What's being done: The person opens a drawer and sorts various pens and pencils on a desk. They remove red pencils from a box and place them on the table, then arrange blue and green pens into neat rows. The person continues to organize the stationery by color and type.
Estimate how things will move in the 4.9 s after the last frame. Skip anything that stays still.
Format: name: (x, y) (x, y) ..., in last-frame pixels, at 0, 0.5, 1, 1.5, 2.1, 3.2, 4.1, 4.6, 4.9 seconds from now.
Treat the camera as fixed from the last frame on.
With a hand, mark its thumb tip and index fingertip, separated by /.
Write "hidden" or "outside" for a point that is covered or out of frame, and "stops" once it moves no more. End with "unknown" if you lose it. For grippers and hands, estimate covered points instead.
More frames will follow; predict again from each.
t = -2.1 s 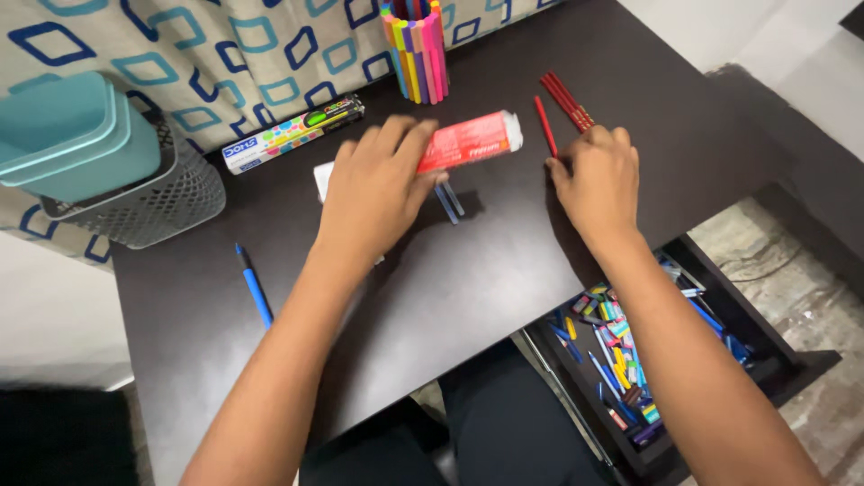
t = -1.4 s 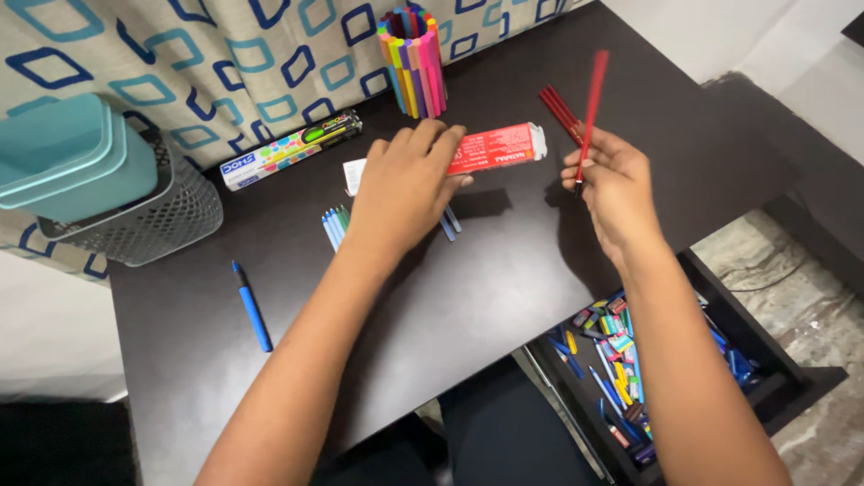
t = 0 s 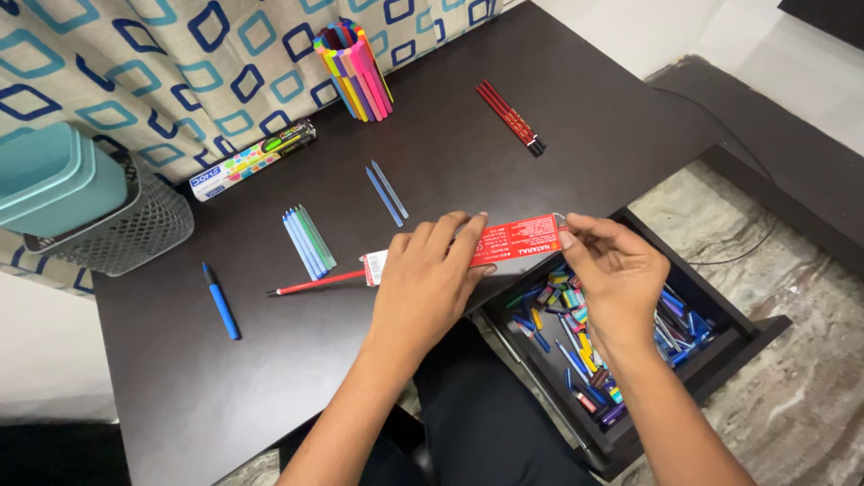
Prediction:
red pencil: (328, 282) (297, 331) (284, 328) (246, 247) (669, 270) (627, 226) (561, 242) (558, 240) hidden
left hand: (489, 274)/(479, 216) (484, 265)/(473, 214) (485, 267)/(481, 221) (477, 259)/(466, 212) (600, 204)/(591, 184) (557, 255)/(569, 191) (520, 273)/(521, 233) (434, 287)/(393, 238) (422, 284)/(400, 250)
right hand: (563, 239)/(569, 219) (535, 230)/(543, 202) (303, 331)/(323, 308) (270, 279)/(272, 266) (649, 256)/(666, 260) (642, 218)/(697, 204) (593, 235)/(595, 234) (572, 245)/(576, 239) (562, 246)/(555, 244)

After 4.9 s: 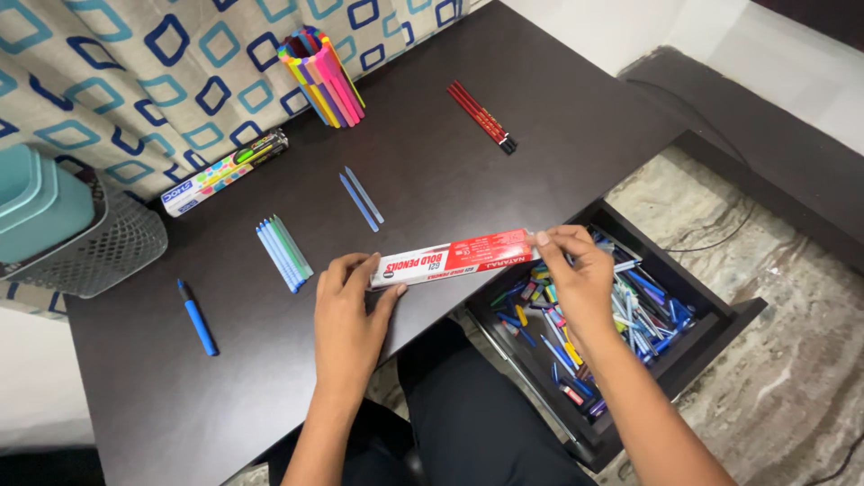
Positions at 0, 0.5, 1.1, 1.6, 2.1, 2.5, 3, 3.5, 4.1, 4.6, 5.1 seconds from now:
red and white Nataraj pencil box: (451, 259) (449, 257) (451, 251) (448, 244) (444, 240) (446, 239) (425, 235) (430, 250) stops
red pencil: (478, 119) (478, 119) (478, 119) (478, 119) (478, 119) (478, 119) (478, 119) (478, 119) (473, 116) (463, 127) (448, 145)
left hand: (401, 286)/(377, 254) (395, 289)/(371, 260) (373, 286)/(354, 252) (372, 287)/(362, 281) (366, 286)/(352, 269) (365, 285)/(361, 270) (362, 278)/(334, 248) (411, 212)/(393, 207) (482, 150)/(493, 134) (471, 151)/(478, 140) (461, 136)/(484, 106)
right hand: (538, 239)/(531, 238) (528, 239)/(528, 241) (530, 243)/(530, 232) (513, 222)/(501, 202) (511, 215)/(500, 204) (512, 214)/(501, 205) (497, 221)/(492, 187) (509, 168)/(513, 159) (494, 164)/(501, 143) (492, 168)/(501, 156) (502, 165)/(505, 144)

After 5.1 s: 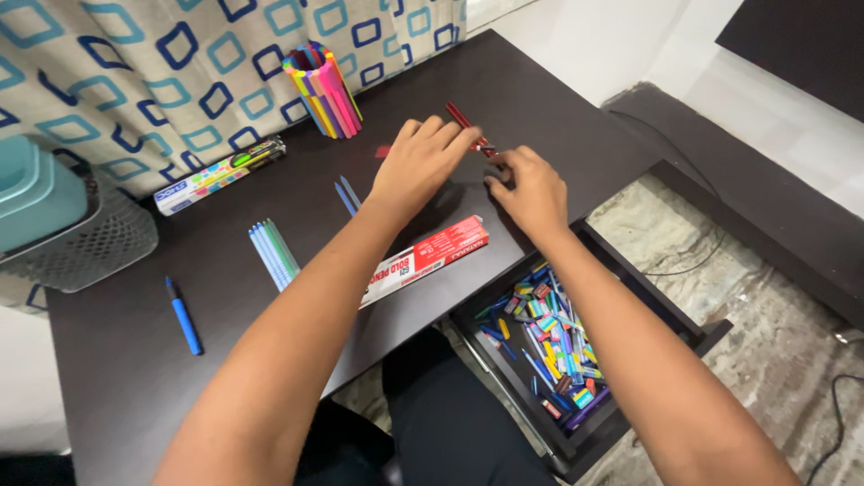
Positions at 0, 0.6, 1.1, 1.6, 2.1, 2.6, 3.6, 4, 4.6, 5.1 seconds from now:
red pencil: (439, 161) (492, 228) (531, 244) (556, 220) (528, 226) (511, 230) hidden hidden hidden hidden
red pencil: (471, 135) (471, 135) (471, 135) (471, 135) (471, 135) (471, 135) (471, 135) (471, 135) (474, 135) (477, 167)
left hand: (451, 153)/(474, 126) (462, 237)/(453, 227) (466, 266)/(466, 253) (451, 272)/(437, 231) (456, 274)/(445, 229) (458, 276)/(445, 230) (460, 277)/(448, 231) (466, 189)/(465, 168) (475, 180)/(473, 135) (469, 167)/(464, 157)
right hand: (489, 183)/(493, 163) (546, 229)/(537, 218) (591, 233)/(596, 220) (614, 217)/(619, 211) (582, 217)/(587, 211) (569, 220)/(577, 217) (507, 221)/(503, 242) (490, 175)/(504, 149) (489, 180)/(492, 164) (502, 173)/(506, 174)

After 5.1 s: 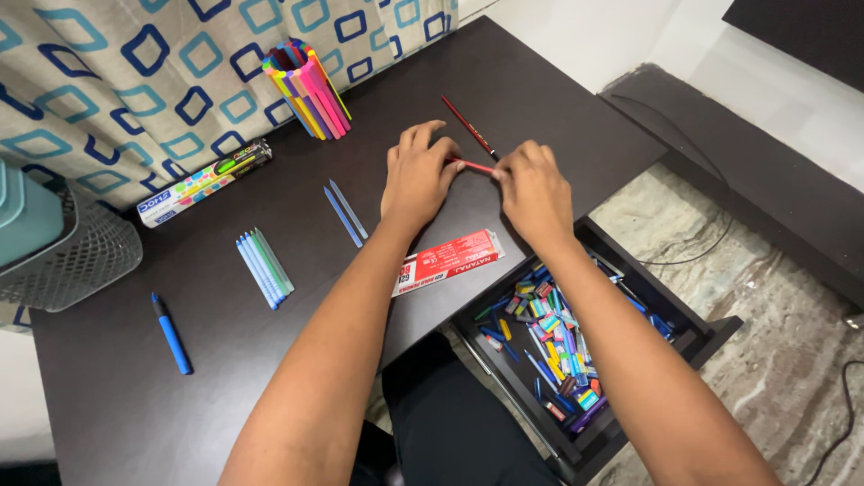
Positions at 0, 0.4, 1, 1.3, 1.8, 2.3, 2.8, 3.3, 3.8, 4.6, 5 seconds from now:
red pencil: (470, 166) (464, 158) (595, 195) (574, 218) (540, 228) (506, 239) hidden hidden hidden hidden hidden
red pencil: (471, 130) (471, 130) (471, 130) (471, 130) (471, 130) (471, 130) (471, 130) (471, 130) (471, 130) (456, 139) (434, 126)
left hand: (462, 166)/(456, 156) (448, 152)/(442, 150) (471, 270)/(456, 211) (465, 272)/(453, 235) (465, 275)/(453, 237) (467, 280)/(457, 239) (467, 281)/(457, 240) (466, 282)/(457, 241) (475, 205)/(465, 187) (469, 161)/(460, 134) (448, 129)/(443, 135)
right hand: (496, 173)/(500, 173) (490, 169)/(490, 160) (570, 205)/(637, 161) (562, 218)/(642, 181) (558, 218)/(596, 201) (534, 228)/(536, 223) (519, 234)/(513, 221) (517, 228)/(494, 246) (500, 163)/(510, 151) (491, 153)/(495, 150) (477, 146)/(481, 142)

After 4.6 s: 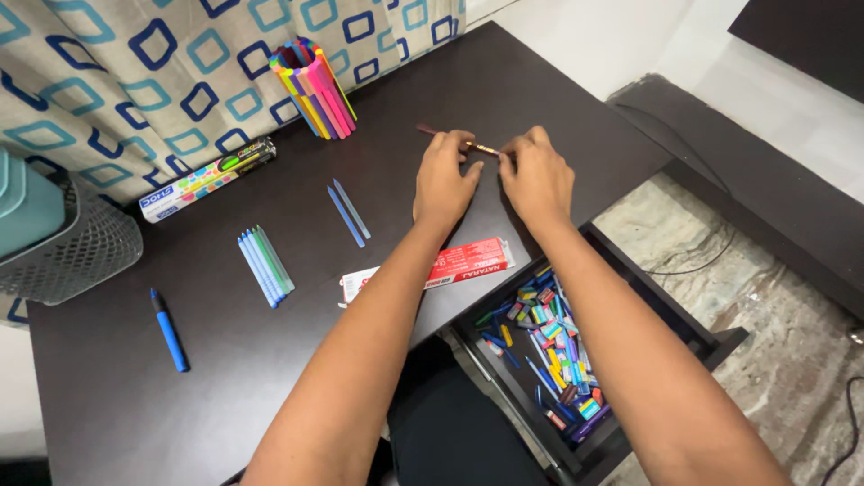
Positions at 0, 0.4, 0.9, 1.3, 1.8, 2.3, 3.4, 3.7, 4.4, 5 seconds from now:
red pencil: (467, 143) (446, 130) (493, 123) (520, 136) (533, 156) (574, 215) (539, 236) (520, 244) hidden hidden
left hand: (480, 165)/(471, 139) (460, 133)/(454, 138) (461, 134)/(467, 152) (485, 149)/(479, 151) (585, 429)/(588, 420) (508, 321)/(493, 308) (481, 284)/(462, 245) (481, 285)/(462, 244) (484, 287)/(467, 248) (415, 286)/(391, 251)
right hand: (502, 158)/(506, 156) (489, 151)/(493, 148) (507, 123)/(499, 121) (554, 113)/(544, 119) (574, 121)/(561, 126) (621, 187)/(613, 188) (579, 224)/(603, 222) (549, 236)/(566, 236) (532, 243)/(498, 261) (648, 262)/(632, 261)

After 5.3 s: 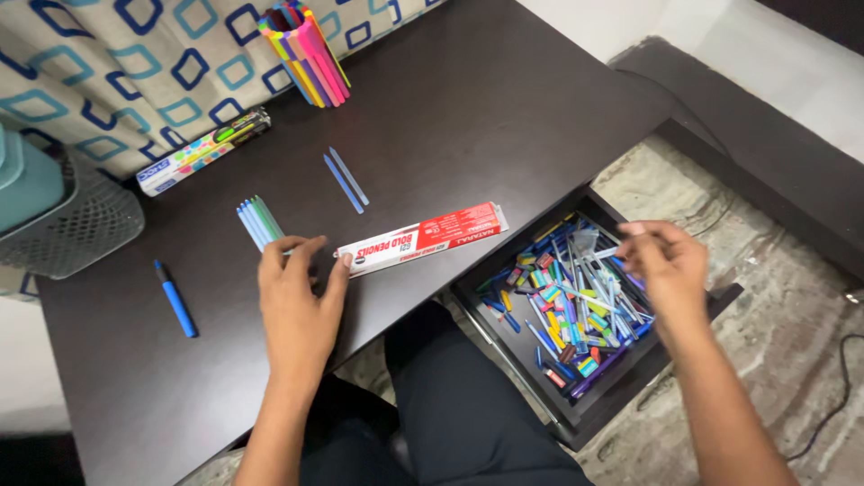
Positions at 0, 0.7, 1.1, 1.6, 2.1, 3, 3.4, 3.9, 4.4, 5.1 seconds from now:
red and white Nataraj pencil box: (420, 239) (434, 200) (435, 195) (424, 195) (419, 195) (217, 111) (209, 128) (216, 136) (205, 137) (207, 141)
left hand: (344, 259)/(320, 239) (365, 256)/(345, 212) (404, 234)/(398, 214) (399, 228)/(390, 211) (399, 230)/(391, 212) (153, 156)/(137, 138) (159, 166)/(158, 145) (196, 180)/(162, 162) (155, 175)/(157, 170) (534, 278)/(540, 267)
right hand: (633, 228)/(622, 225) (490, 195)/(488, 177) (472, 193)/(475, 186) (470, 174)/(476, 138) (475, 167)/(473, 146) (460, 187)/(466, 182) (463, 186)/(468, 185) (464, 190)/(469, 191) (466, 188)/(472, 192) (587, 248)/(584, 244)

